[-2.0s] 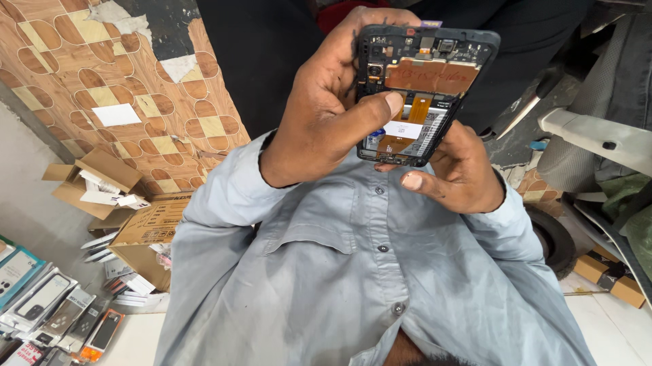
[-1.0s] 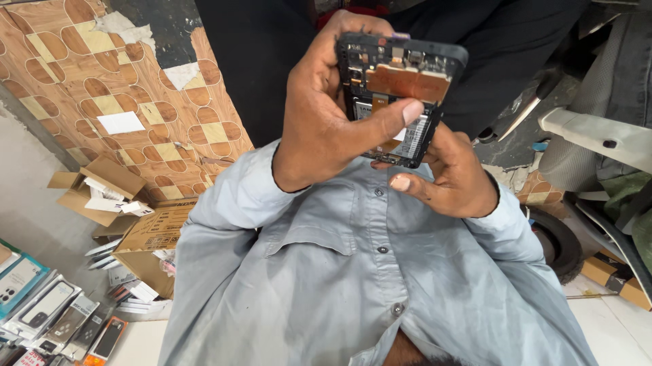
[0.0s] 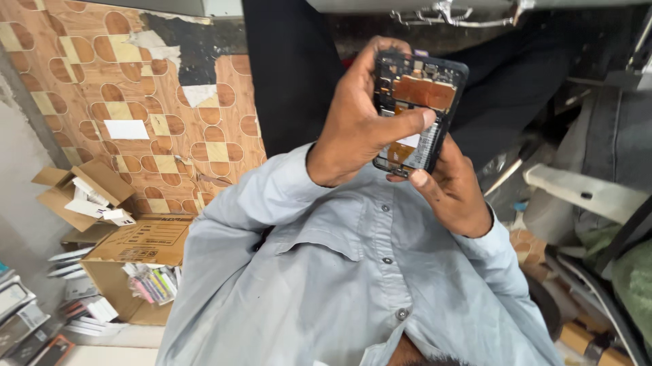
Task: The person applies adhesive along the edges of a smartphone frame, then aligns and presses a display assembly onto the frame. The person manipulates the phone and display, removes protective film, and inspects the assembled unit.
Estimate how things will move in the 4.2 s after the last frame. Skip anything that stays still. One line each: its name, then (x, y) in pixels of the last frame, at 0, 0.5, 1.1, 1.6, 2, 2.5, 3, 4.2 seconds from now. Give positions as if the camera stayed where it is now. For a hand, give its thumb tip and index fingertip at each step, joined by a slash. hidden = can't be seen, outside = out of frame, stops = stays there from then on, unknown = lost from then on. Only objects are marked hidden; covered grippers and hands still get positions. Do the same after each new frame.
opened black smartphone: (416, 114) (421, 108) (423, 94) (426, 99) (438, 95) (502, 69) (526, 62) outside
left hand: (428, 118)/(412, 66) (423, 102)/(415, 45) (416, 130)/(406, 27) (428, 106)/(419, 42) (432, 69)/(435, 26) (512, 49)/(518, 1) (466, 51)/outside outside
right hand: (413, 170)/(415, 120) (434, 160)/(417, 114) (444, 151)/(419, 100) (454, 138)/(429, 95) (444, 148)/(429, 93) (466, 146)/(470, 82) (469, 136)/(513, 59) outside

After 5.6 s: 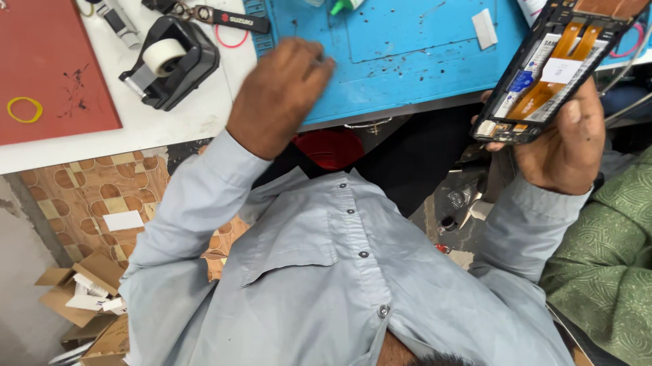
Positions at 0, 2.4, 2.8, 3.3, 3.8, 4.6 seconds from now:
opened black smartphone: (555, 67) (399, 57) (395, 57) (392, 58) (426, 46) (474, 55)
left hand: (309, 79)/(322, 59) (338, 105)/(328, 24) (334, 105)/(327, 23) (341, 105)/outside (396, 98)/outside (439, 26)/outside
right hand: (579, 106)/(543, 73) (430, 98)/(429, 9) (427, 103)/(429, 11) (415, 95)/(424, 27) (440, 60)/(452, 31) (466, 84)/(480, 59)

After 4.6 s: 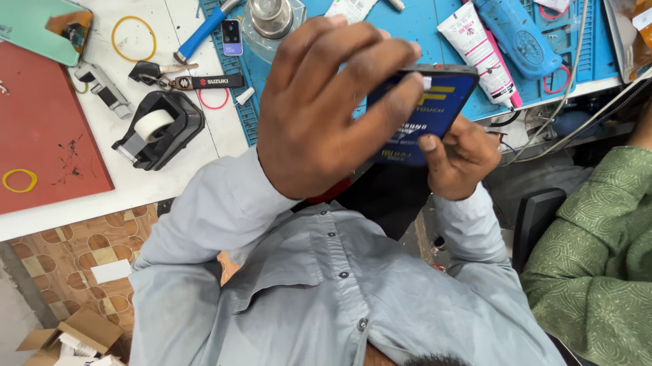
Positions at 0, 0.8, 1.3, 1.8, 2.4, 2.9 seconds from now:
opened black smartphone: (423, 114) (425, 136) (415, 147) (403, 151) (362, 94) (362, 103)
left hand: (384, 103)/(402, 81) (392, 137)/(409, 122) (401, 134)/(409, 117) (393, 124)/(374, 96) (303, 152)/(267, 106) (329, 152)/(294, 80)
right hand: (424, 131)/(433, 109) (423, 159)/(425, 145) (422, 167)/(420, 152) (420, 166)/(418, 144) (379, 96)/(370, 88) (376, 129)/(365, 109)

